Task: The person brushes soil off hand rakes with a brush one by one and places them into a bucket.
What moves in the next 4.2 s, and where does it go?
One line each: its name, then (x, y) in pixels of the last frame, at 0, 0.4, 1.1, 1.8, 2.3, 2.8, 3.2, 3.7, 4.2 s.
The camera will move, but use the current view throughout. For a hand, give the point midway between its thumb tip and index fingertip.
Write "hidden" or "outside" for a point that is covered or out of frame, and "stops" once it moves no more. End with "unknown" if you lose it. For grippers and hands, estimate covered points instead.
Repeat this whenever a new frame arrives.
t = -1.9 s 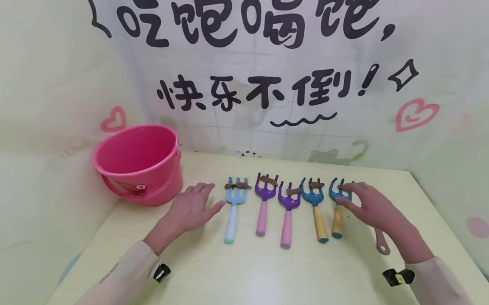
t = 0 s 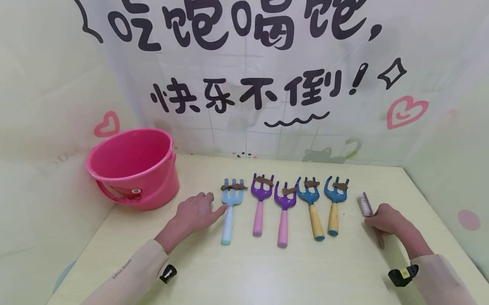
mauve scrub brush with white bristles: (371, 219) (376, 195) (339, 180) (329, 183) (325, 182) (311, 185) (300, 190) (278, 188) (260, 187)
left hand: (212, 205) (212, 205) (217, 209) (219, 208) (219, 208) (224, 215) (222, 212) (221, 210) (223, 207)
right hand: (364, 222) (367, 200) (334, 191) (325, 195) (318, 191) (306, 196) (295, 198) (276, 195) (258, 191)

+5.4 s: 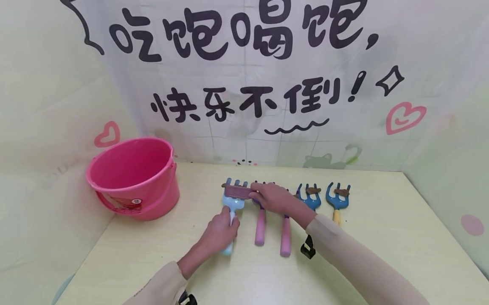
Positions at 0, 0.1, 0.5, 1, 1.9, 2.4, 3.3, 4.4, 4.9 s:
mauve scrub brush with white bristles: (248, 194) (248, 193) (248, 190) (249, 187) (248, 184) (249, 187) (248, 185) (249, 183) (250, 181)
right hand: (245, 196) (245, 195) (244, 191) (244, 190) (243, 186) (244, 192) (244, 190) (246, 188) (248, 187)

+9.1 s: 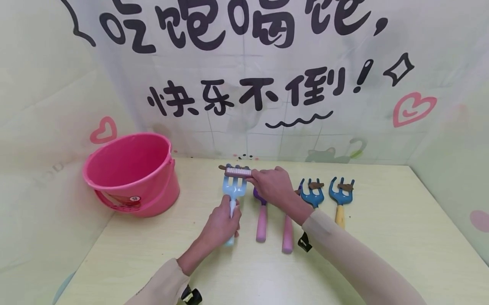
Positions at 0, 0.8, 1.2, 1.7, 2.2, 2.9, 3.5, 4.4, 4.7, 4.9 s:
mauve scrub brush with white bristles: (249, 174) (250, 173) (252, 171) (262, 163) (275, 168) (288, 171) (295, 171) stops
light blue hand rake: (233, 202) (235, 200) (234, 199) (233, 205) (227, 213) (229, 218) (227, 217) stops
left hand: (232, 206) (234, 203) (234, 202) (232, 208) (223, 214) (224, 223) (221, 221) (256, 218) (260, 214) (261, 214)
right hand: (245, 181) (246, 178) (247, 175) (257, 170) (270, 175) (283, 178) (289, 179) stops

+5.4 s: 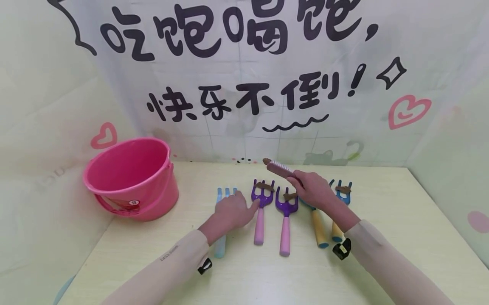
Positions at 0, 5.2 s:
right hand: (284, 182) (293, 186)

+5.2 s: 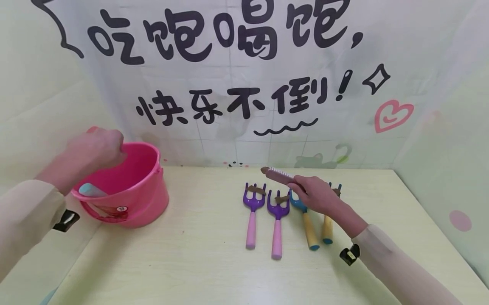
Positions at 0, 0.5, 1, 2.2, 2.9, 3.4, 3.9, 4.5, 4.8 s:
mauve scrub brush with white bristles: (289, 180) (289, 179) (292, 179) (292, 181) (290, 183) (290, 184) (284, 186) (273, 188) (262, 189)
purple hand rake with pink handle: (253, 214) (253, 214) (253, 214) (253, 214) (253, 214) (252, 214) (249, 214) (245, 210) (244, 208)
right hand: (284, 189) (285, 188) (288, 189) (288, 190) (286, 191) (286, 193) (280, 194) (266, 195) (259, 196)

